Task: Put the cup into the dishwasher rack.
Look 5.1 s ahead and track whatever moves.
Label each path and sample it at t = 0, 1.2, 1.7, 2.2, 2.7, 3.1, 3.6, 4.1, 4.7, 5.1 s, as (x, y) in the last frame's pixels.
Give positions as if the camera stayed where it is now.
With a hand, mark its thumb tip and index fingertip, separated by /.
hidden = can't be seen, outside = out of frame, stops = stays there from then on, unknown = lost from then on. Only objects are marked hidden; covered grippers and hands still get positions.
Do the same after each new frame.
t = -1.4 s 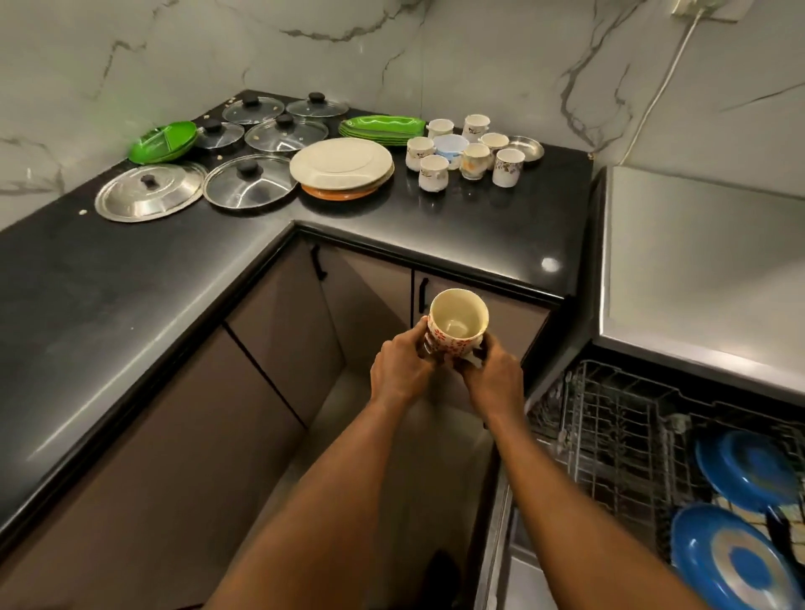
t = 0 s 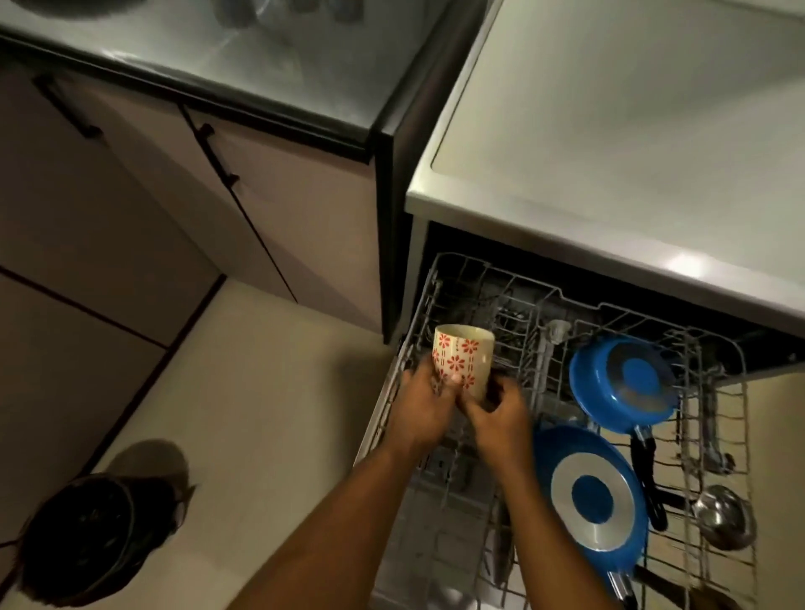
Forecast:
large cream mug with red flowers: (462, 360) (466, 299) (466, 292) (465, 292) (462, 303) stops
left hand: (465, 373)/(450, 356) (455, 295)/(453, 310) (452, 295)/(449, 293) (453, 295)/(455, 300) (454, 342)/(454, 339) (427, 385)/(429, 357) (267, 393)/(260, 306) outside outside outside
right hand: (455, 390)/(477, 374) (476, 299)/(472, 298) (478, 300)/(478, 303) (478, 297)/(477, 293) (470, 344)/(470, 328) (457, 383)/(480, 348) (344, 393)/(390, 322) outside outside outside

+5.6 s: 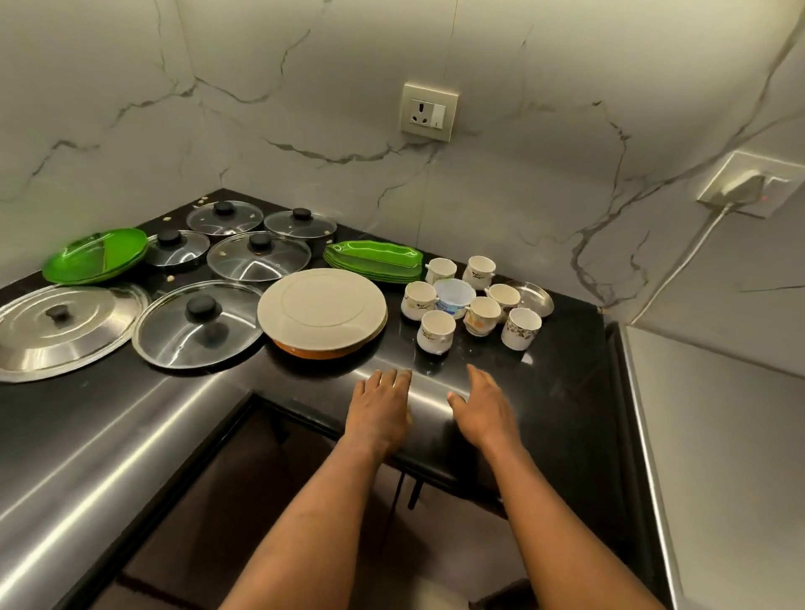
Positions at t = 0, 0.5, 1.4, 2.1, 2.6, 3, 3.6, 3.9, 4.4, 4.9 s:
small rounded white teacup: (435, 332) (435, 332) (437, 346) (420, 476) outside outside outside outside outside outside
left hand: (409, 401)/(408, 362) (423, 348)/(411, 323) (428, 363)/(424, 337) (408, 511)/(408, 459) outside outside outside outside outside outside
right hand: (450, 391)/(471, 360) (444, 351)/(465, 329) (439, 367)/(448, 340) (417, 524)/(436, 479) outside outside outside outside outside outside

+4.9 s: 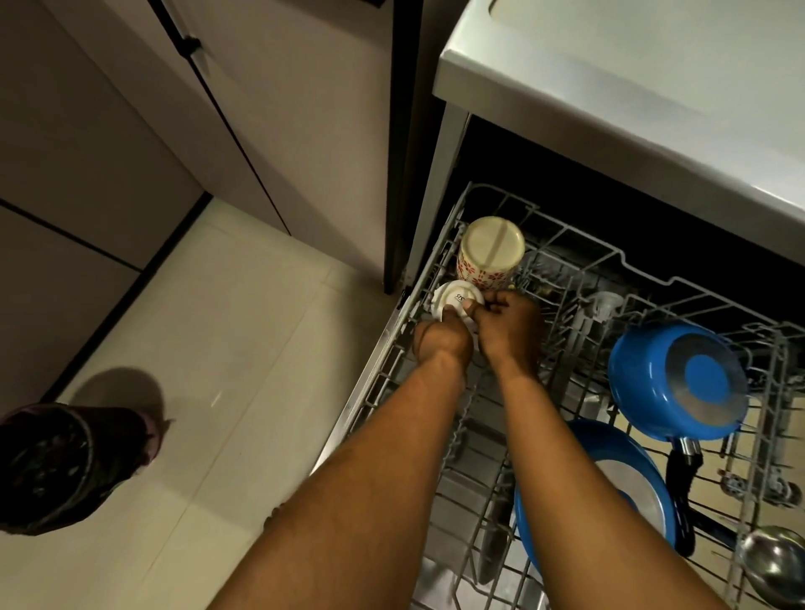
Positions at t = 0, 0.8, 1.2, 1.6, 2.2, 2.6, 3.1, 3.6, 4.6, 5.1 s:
left hand: (452, 306)/(451, 325) (448, 360)/(439, 361) (414, 488)/(415, 400) outside unknown
right hand: (465, 301)/(471, 300) (473, 354)/(479, 338) (455, 457)/(503, 390) (156, 482)/(282, 329) unknown

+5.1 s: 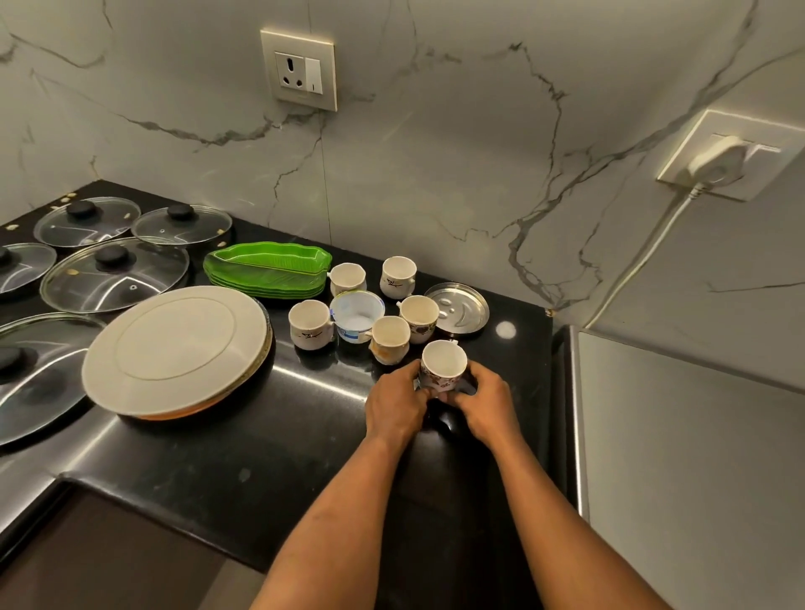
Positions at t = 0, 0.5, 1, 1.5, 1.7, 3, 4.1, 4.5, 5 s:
small white teacup with floral band: (441, 366) (405, 467) outside outside outside outside outside outside outside
left hand: (430, 388)/(429, 362) (383, 515)/(384, 474) outside outside outside outside outside outside outside
right hand: (440, 396)/(452, 363) (378, 527)/(407, 480) outside outside outside outside outside outside outside

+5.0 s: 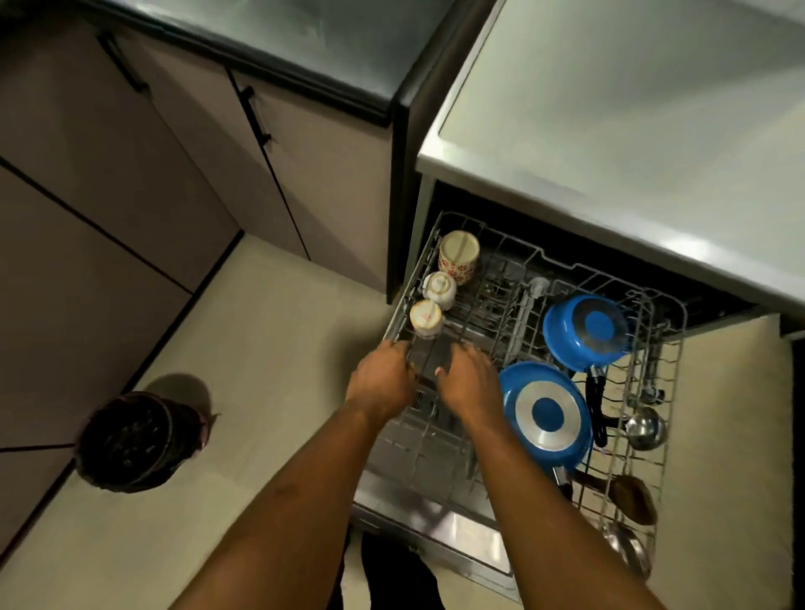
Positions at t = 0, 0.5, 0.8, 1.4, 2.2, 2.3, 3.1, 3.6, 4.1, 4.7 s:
left hand: (409, 362)/(410, 352) (296, 253)/(299, 206) (39, 52)/outside outside outside outside outside outside outside outside
right hand: (438, 365)/(447, 351) (361, 257)/(388, 223) (174, 92)/(221, 42) outside outside outside outside outside outside outside

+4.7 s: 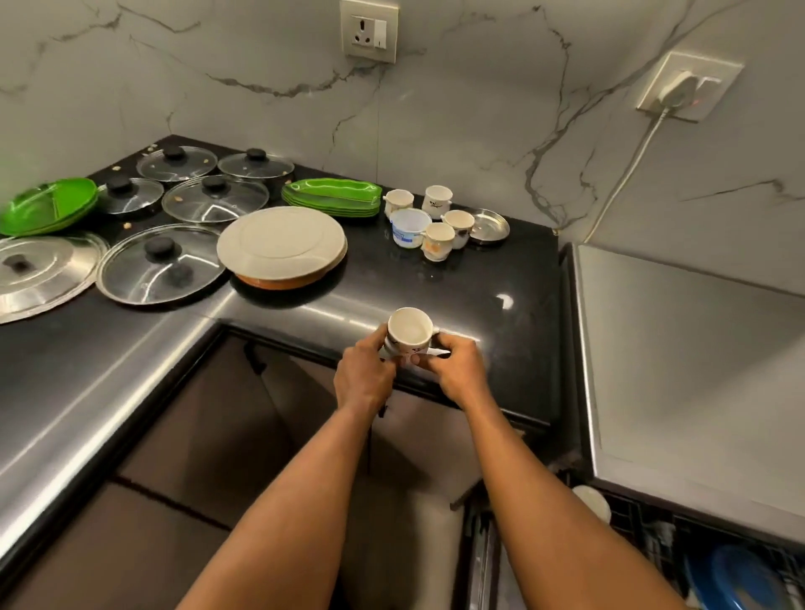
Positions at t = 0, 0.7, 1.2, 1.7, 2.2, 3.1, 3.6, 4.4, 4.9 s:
small white teacup with dark motif: (409, 333) (422, 539) outside outside outside outside outside stops
left hand: (394, 360)/(391, 320) (399, 583)/(400, 522) outside outside outside outside outside outside outside
right hand: (406, 362)/(419, 343) (424, 593)/(442, 547) outside outside outside outside outside outside outside

